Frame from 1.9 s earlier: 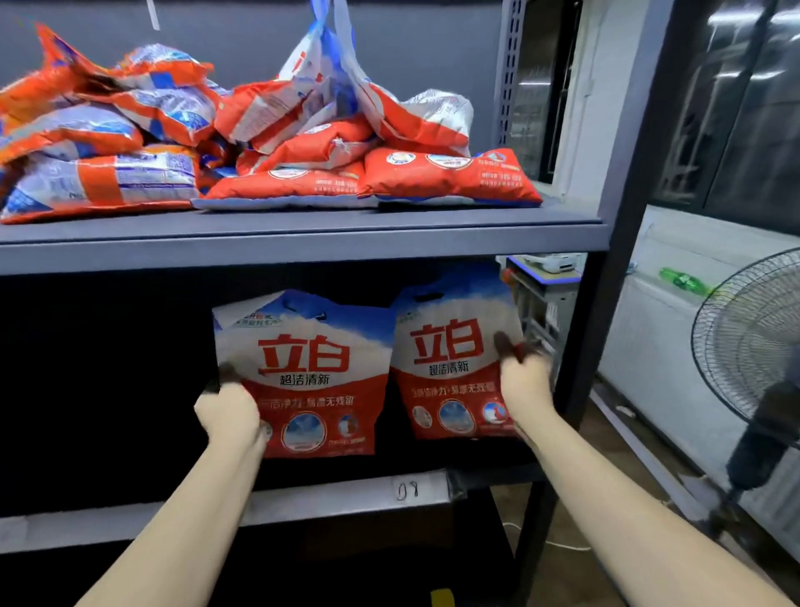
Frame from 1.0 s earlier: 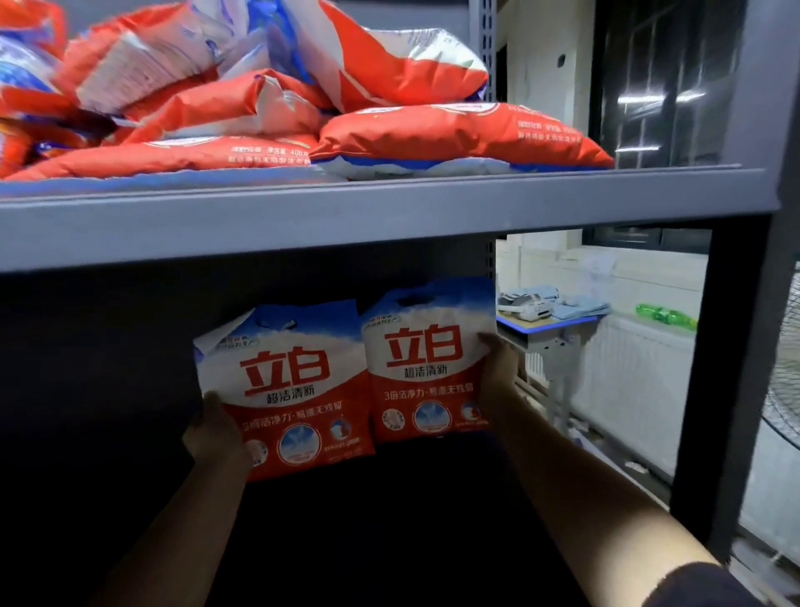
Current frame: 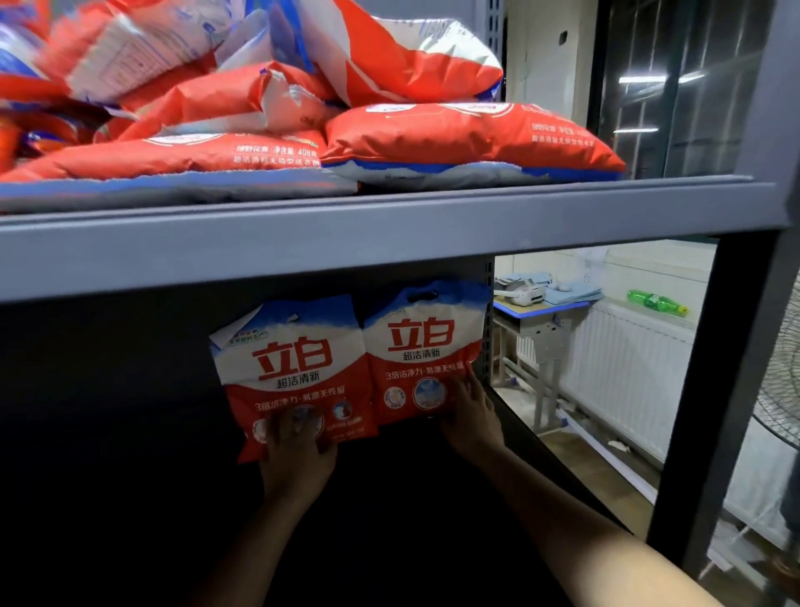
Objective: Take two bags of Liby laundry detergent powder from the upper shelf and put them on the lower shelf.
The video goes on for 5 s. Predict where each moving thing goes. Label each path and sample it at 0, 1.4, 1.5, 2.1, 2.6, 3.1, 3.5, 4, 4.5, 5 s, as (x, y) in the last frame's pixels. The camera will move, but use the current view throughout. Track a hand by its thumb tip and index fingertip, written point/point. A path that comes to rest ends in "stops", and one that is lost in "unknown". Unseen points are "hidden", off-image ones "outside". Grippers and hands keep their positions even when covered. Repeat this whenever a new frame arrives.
red, white and blue Liby detergent bag: (296, 375) (295, 411) (295, 411) (295, 411) (295, 411) (295, 411) (295, 411) (295, 411) (295, 411) hidden
red, white and blue Liby detergent bag: (425, 350) (433, 372) (433, 372) (433, 372) (433, 372) (433, 372) (433, 372) (433, 372) (433, 372) hidden
red, white and blue Liby detergent bag: (138, 44) (138, 44) (138, 44) (181, 4) outside (189, 85) (207, 103) (107, 8) outside (168, 536)
red, white and blue Liby detergent bag: (400, 56) (400, 56) (400, 56) (375, 33) outside outside outside outside outside (658, 360)
left hand: (339, 437)/(322, 404) outside outside (114, 2)/(122, 6) outside outside (25, 25)/(34, 74) outside unknown
right hand: (428, 412)/(445, 364) outside/(565, 61) outside/(501, 13) (373, 40)/(384, 55) outside outside outside outside unknown

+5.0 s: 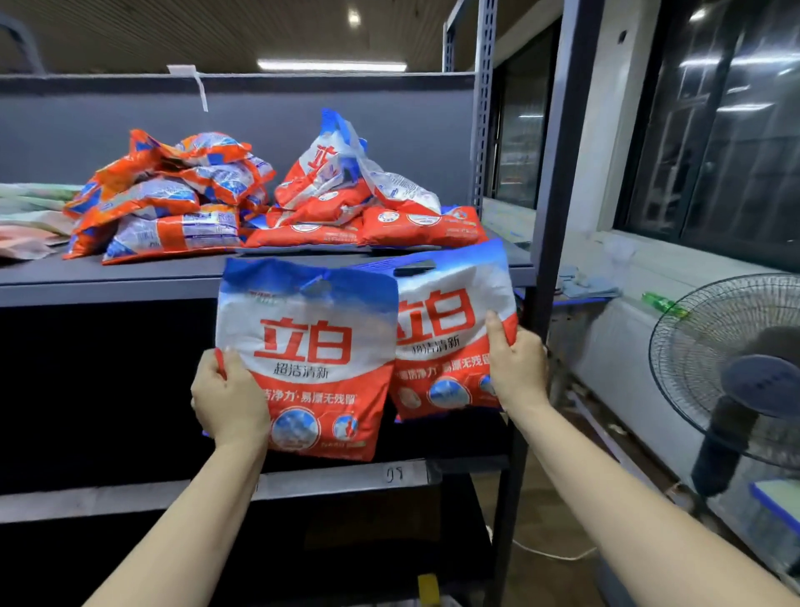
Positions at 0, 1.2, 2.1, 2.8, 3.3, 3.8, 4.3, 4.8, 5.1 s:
red, white and blue Liby detergent bag: (308, 358) (337, 341) (343, 342) (343, 334) (332, 335) stops
red, white and blue Liby detergent bag: (446, 330) (419, 332) (424, 333) (421, 330) (409, 329) stops
red, white and blue Liby detergent bag: (315, 169) (315, 169) (315, 169) (315, 169) (315, 169) (315, 169) (319, 161) (318, 160) (325, 154)
red, white and blue Liby detergent bag: (394, 188) (394, 188) (394, 188) (394, 188) (394, 188) (394, 188) (386, 182) (391, 158) (408, 131)
left hand: (224, 350)/(241, 367) (300, 338)/(308, 339) (380, 377)/(353, 343) (371, 364)/(361, 351) (376, 342)/(361, 328) (319, 233)/(313, 236) (300, 186)/(295, 180) (309, 171)/(306, 183) (321, 143)/(327, 143)
right hand: (493, 311)/(490, 352) (447, 321)/(440, 329) (429, 374)/(444, 345) (423, 374)/(426, 350) (421, 345)/(427, 318) (401, 228)/(404, 237) (386, 203)/(401, 190) (411, 177)/(408, 172) (432, 150)/(433, 155)

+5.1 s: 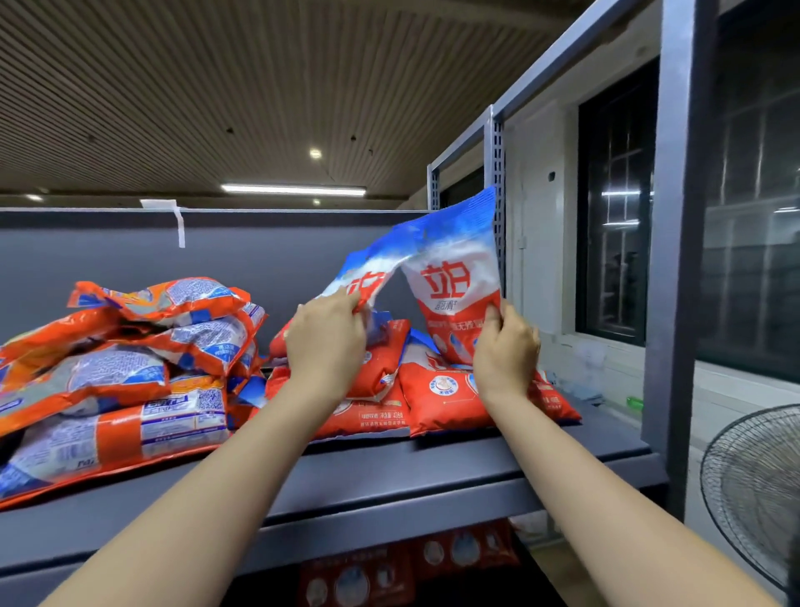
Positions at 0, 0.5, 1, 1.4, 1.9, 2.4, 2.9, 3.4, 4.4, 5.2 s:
red, white and blue Liby detergent bag: (344, 300) (329, 320) (341, 342) (330, 365) (287, 365) (299, 590) outside (338, 591) (351, 557) (363, 562)
red, white and blue Liby detergent bag: (455, 278) (493, 287) (507, 300) (518, 300) (614, 317) (621, 533) outside (487, 546) (464, 528) (478, 536)
left hand: (360, 300)/(362, 297) (356, 333)/(340, 308) (300, 341)/(258, 342) (254, 363)/(261, 372) (177, 430)/(175, 429) outside outside outside/(290, 602) outside/(399, 564) (426, 598)/(411, 565)
right hand: (498, 305)/(491, 307) (552, 316)/(550, 321) (542, 322)/(538, 359) (556, 327)/(542, 355) (698, 365)/(676, 398) (747, 540)/(730, 586) outside (539, 542)/(524, 544) (467, 593)/(483, 534) (489, 604)/(485, 553)

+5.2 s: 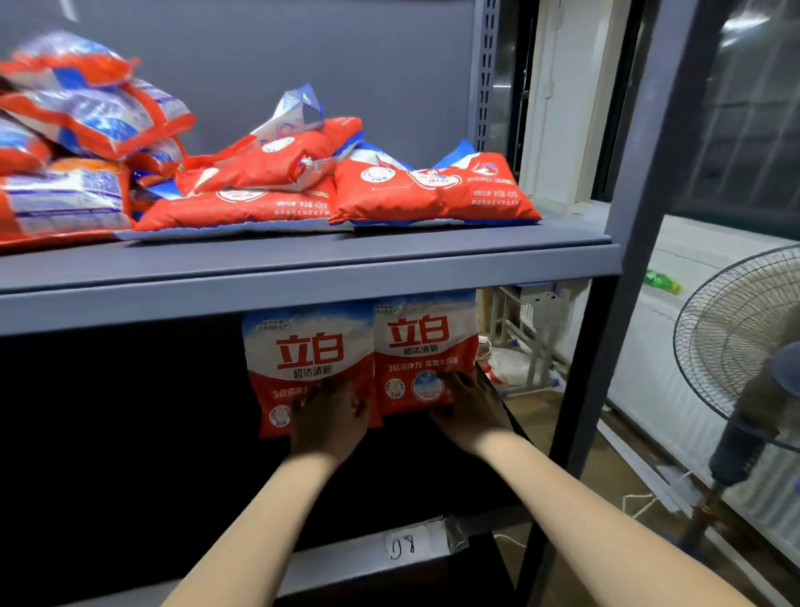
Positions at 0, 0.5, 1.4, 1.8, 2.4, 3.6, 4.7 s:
red, white and blue Liby detergent bag: (311, 365) (308, 382) stops
red, white and blue Liby detergent bag: (269, 128) (269, 128) (259, 133) (257, 133) (225, 123) (302, 115) (294, 155)
red, white and blue Liby detergent bag: (431, 190) (431, 190) (415, 188) (419, 189) (431, 157) (432, 163) (427, 153)
red, white and blue Liby detergent bag: (269, 161) (269, 161) (269, 161) (291, 138) (281, 134) (271, 176) (271, 192)
left hand: (369, 394)/(359, 371) (366, 389)/(339, 374) (267, 149)/(260, 176) (316, 147)/(285, 127) (249, 163)/(253, 152) (283, 85)/(266, 114) (254, 127)/(230, 145)
right hand: (428, 401)/(433, 365) (454, 381)/(461, 352) (450, 178)/(495, 166) (436, 173)/(487, 177) (473, 161)/(507, 143) (470, 169)/(503, 154) (476, 136)/(497, 162)

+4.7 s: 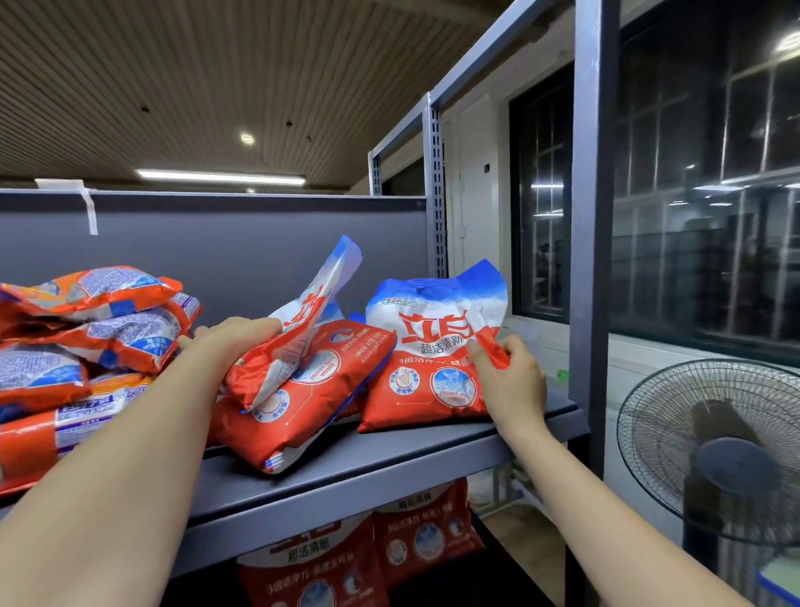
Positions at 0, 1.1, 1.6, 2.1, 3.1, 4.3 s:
red, white and blue Liby detergent bag: (294, 332) (371, 362) (388, 402) (350, 457) outside (307, 568)
red, white and blue Liby detergent bag: (434, 350) (511, 331) (543, 357) (585, 377) (460, 558) (428, 531)
left hand: (275, 325)/(245, 336) (278, 330)/(261, 327) (313, 364)/(312, 372) (238, 499)/(226, 487) outside (397, 577)/(370, 530)
right hand: (470, 339)/(486, 354) (550, 342)/(557, 352) (575, 376)/(593, 373) (624, 397)/(624, 429) (498, 532)/(500, 566) (417, 585)/(442, 513)

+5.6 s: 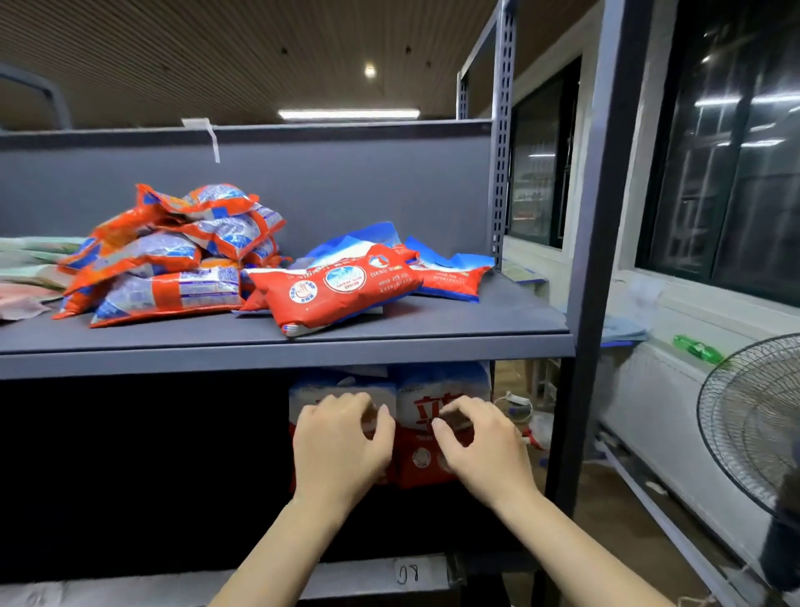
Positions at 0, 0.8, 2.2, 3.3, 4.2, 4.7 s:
red, white and blue Liby detergent bag: (334, 288) (344, 287) (326, 253) (332, 463) (333, 441) (332, 442)
red, white and blue Liby detergent bag: (444, 273) (440, 268) (519, 222) (469, 451) (450, 437) (446, 435)
left hand: (386, 408)/(369, 430) (296, 267)/(285, 284) (238, 251)/(254, 260) (266, 461)/(276, 469) (289, 435)/(277, 448) (386, 498)/(359, 459)
right hand: (435, 419)/(440, 414) (455, 268)/(463, 271) (588, 231)/(560, 259) (543, 452)/(527, 473) (496, 433)/(489, 431) (421, 499)/(458, 455)

